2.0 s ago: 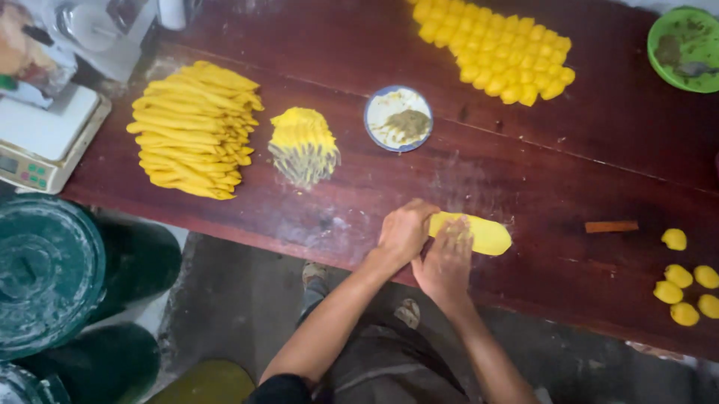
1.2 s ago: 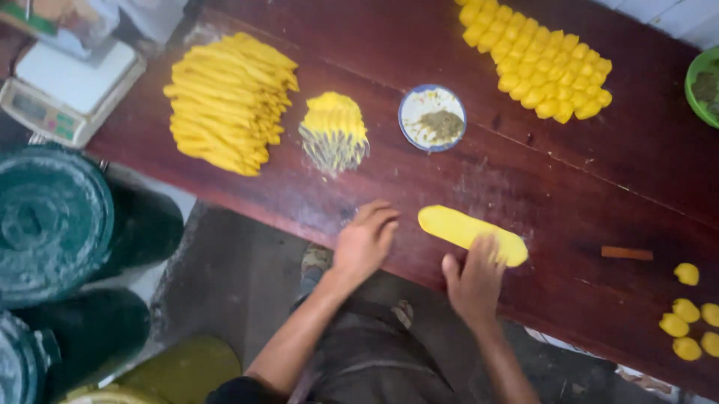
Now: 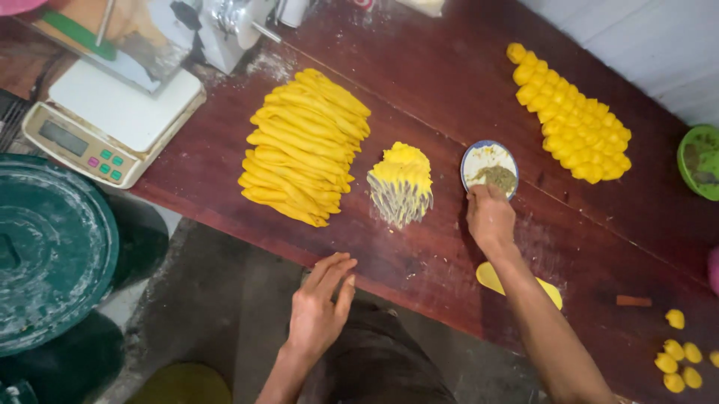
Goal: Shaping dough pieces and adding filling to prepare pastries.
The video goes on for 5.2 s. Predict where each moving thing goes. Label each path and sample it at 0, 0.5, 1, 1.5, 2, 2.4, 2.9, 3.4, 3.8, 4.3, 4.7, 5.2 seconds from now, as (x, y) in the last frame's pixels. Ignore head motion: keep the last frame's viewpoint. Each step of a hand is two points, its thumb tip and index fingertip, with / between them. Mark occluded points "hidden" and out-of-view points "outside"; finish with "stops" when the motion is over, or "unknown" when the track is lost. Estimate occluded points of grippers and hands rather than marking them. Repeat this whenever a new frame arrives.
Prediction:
yellow dough piece: (519, 286) (519, 286) (519, 286) (519, 283) (492, 282) (499, 280) (502, 273) (493, 275) (500, 283) (472, 274) (479, 283) (494, 279)
left hand: (350, 283)/(353, 263) (396, 298)/(398, 280) (451, 372)/(449, 358) (507, 350)/(511, 339) (442, 295)/(450, 288) (464, 283)/(473, 276) (472, 318)/(476, 307) (466, 294)/(470, 287) (481, 284)/(485, 279) (452, 256)/(443, 253) (446, 277)/(449, 274) (486, 285)/(499, 244)
right hand: (473, 197)/(473, 196) (471, 188)/(478, 182) (528, 245)/(521, 234) (519, 301)/(520, 285) (491, 320)/(512, 296) (460, 296)/(492, 278) (494, 310)/(529, 284) (490, 318)/(508, 295) (505, 311)/(510, 297) (486, 268)/(485, 265) (496, 309)/(503, 308) (480, 286)/(521, 244)

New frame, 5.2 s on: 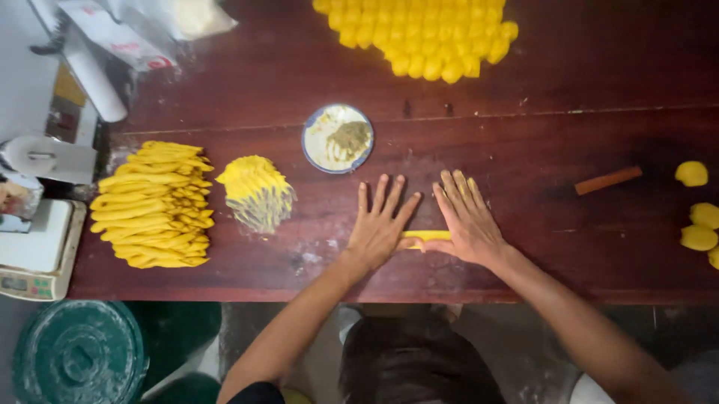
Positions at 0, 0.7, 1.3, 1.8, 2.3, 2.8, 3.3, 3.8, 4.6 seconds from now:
yellow dough piece: (428, 235) (433, 250) (442, 250) (438, 237) (426, 254) (168, 196) hidden hidden hidden
yellow dough piece: (400, 66) (400, 66) (400, 66) (400, 66) (400, 66) (400, 66) (400, 66) (400, 66) (360, 183)
left hand: (423, 244)/(418, 195) (424, 252)/(427, 217) (432, 245)/(418, 195) (442, 243)/(425, 209) (394, 263)/(390, 227) (140, 203)/(121, 186) (256, 230)/(258, 223) (398, 112)/(406, 91) (352, 207)/(338, 157)
right hand: (424, 247)/(436, 185) (434, 254)/(441, 213) (441, 243)/(445, 200) (439, 241)/(443, 204) (456, 260)/(449, 246) (199, 207)/(192, 188) (379, 206)/(381, 188) (512, 149)/(465, 140) (379, 182)/(382, 168)

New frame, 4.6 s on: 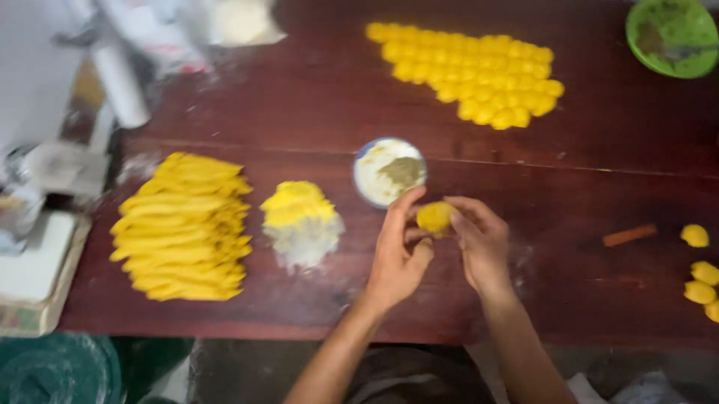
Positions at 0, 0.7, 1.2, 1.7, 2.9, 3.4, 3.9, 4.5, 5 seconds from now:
yellow dough piece: (435, 217) (464, 276) (475, 290) (305, 340) (364, 329) (475, 256) (469, 265) (466, 258) (447, 259)
left hand: (429, 244)/(423, 190) (450, 254)/(459, 275) (448, 256)/(452, 284) (274, 319)/(303, 332) (370, 333)/(362, 316) (458, 259)/(464, 241) (459, 262)/(456, 259) (431, 257)/(437, 244) (418, 261)/(421, 248)
right hand: (449, 215)/(449, 198) (469, 288)/(473, 276) (485, 283)/(485, 282) (334, 296)/(330, 273) (434, 285)/(424, 261) (473, 306)/(486, 273) (438, 295)/(453, 263) (410, 314)/(423, 270) (412, 301)/(423, 259)

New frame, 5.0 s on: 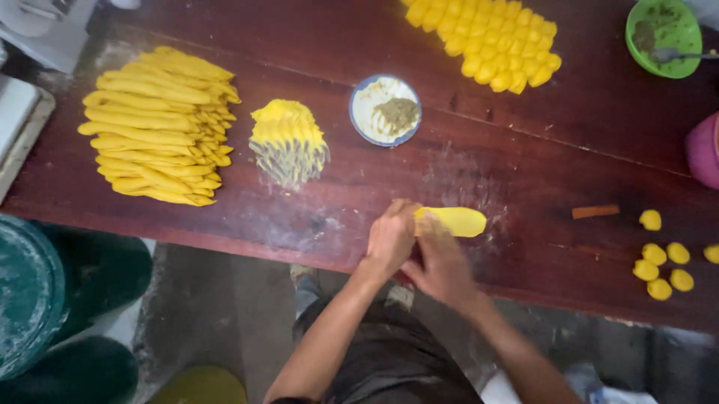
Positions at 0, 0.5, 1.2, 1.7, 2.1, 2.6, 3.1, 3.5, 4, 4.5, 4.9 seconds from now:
yellow dough piece: (447, 221) (460, 222) (447, 218) (451, 226) (448, 224) (453, 227) (470, 220) (470, 220) (470, 220) (470, 220) (466, 207)
left hand: (416, 221)/(421, 209) (402, 207)/(402, 193) (367, 238)/(362, 222) (356, 205)/(350, 185) (354, 253)/(346, 236) (302, 242)/(296, 229) (256, 214)/(254, 200) (267, 231)/(266, 217) (259, 310)/(255, 298) (255, 260)/(254, 248) (278, 223)/(282, 208)
right hand: (402, 262)/(421, 221) (390, 258)/(398, 225) (431, 243)/(468, 213) (380, 276)/(396, 231) (472, 252)/(494, 222) (491, 225)/(473, 219) (464, 247)/(480, 229) (417, 175)/(428, 147) (410, 144)/(408, 129) (460, 174)/(457, 172) (447, 230)/(444, 208)

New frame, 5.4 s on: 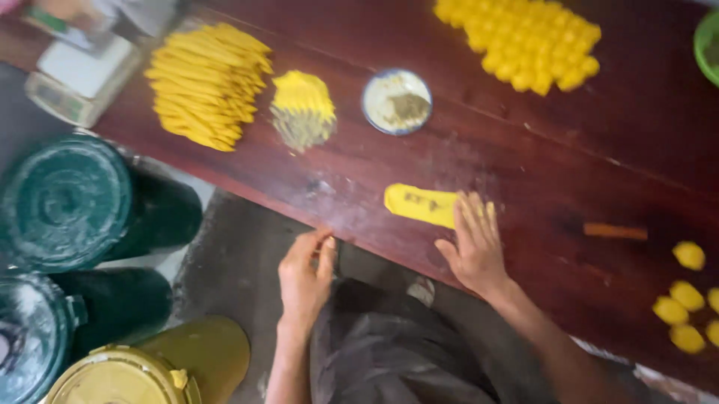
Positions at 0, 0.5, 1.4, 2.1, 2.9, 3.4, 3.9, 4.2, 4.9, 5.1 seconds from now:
yellow dough piece: (435, 206) (429, 214) (420, 209) (428, 221) (421, 224) (420, 227) (423, 229) (422, 230) (451, 211) (463, 245)
left hand: (330, 243)/(333, 233) (323, 203)/(330, 194) (369, 220)/(375, 208) (391, 204)/(387, 199) (410, 223)/(418, 176) (408, 234)/(413, 204) (412, 230)/(418, 190) (416, 219)/(420, 170) (438, 232)/(433, 200) (418, 270)/(426, 237)
right hand: (434, 242)/(452, 205) (395, 258)/(412, 225) (455, 224)/(459, 211) (451, 218)/(460, 215) (413, 227)/(437, 175) (413, 251)/(429, 213) (411, 232)/(426, 184) (419, 218)/(437, 168) (451, 222)/(454, 201) (462, 248)/(464, 239)

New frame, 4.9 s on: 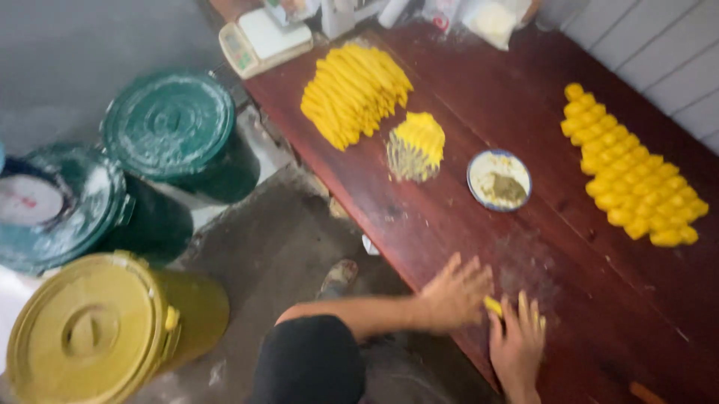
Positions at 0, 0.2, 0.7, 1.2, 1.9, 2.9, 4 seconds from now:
yellow dough piece: (492, 305) (481, 335) (449, 186) hidden hidden hidden hidden
yellow dough piece: (603, 202) (603, 202) (603, 202) (603, 202) (603, 202) (428, 235) (302, 274)
left hand: (477, 317)/(488, 284) (443, 340)/(467, 314) (410, 168)/(424, 152) (314, 93)/(313, 61) (570, 188)/(585, 179) (425, 218)/(425, 230) (302, 257)/(290, 275)
right hand: (491, 315)/(505, 297) (486, 346)/(493, 338) (473, 228)/(484, 211) (386, 136)/(390, 121) (597, 351)/(608, 349) (420, 226)/(441, 220) (414, 194)/(430, 164)

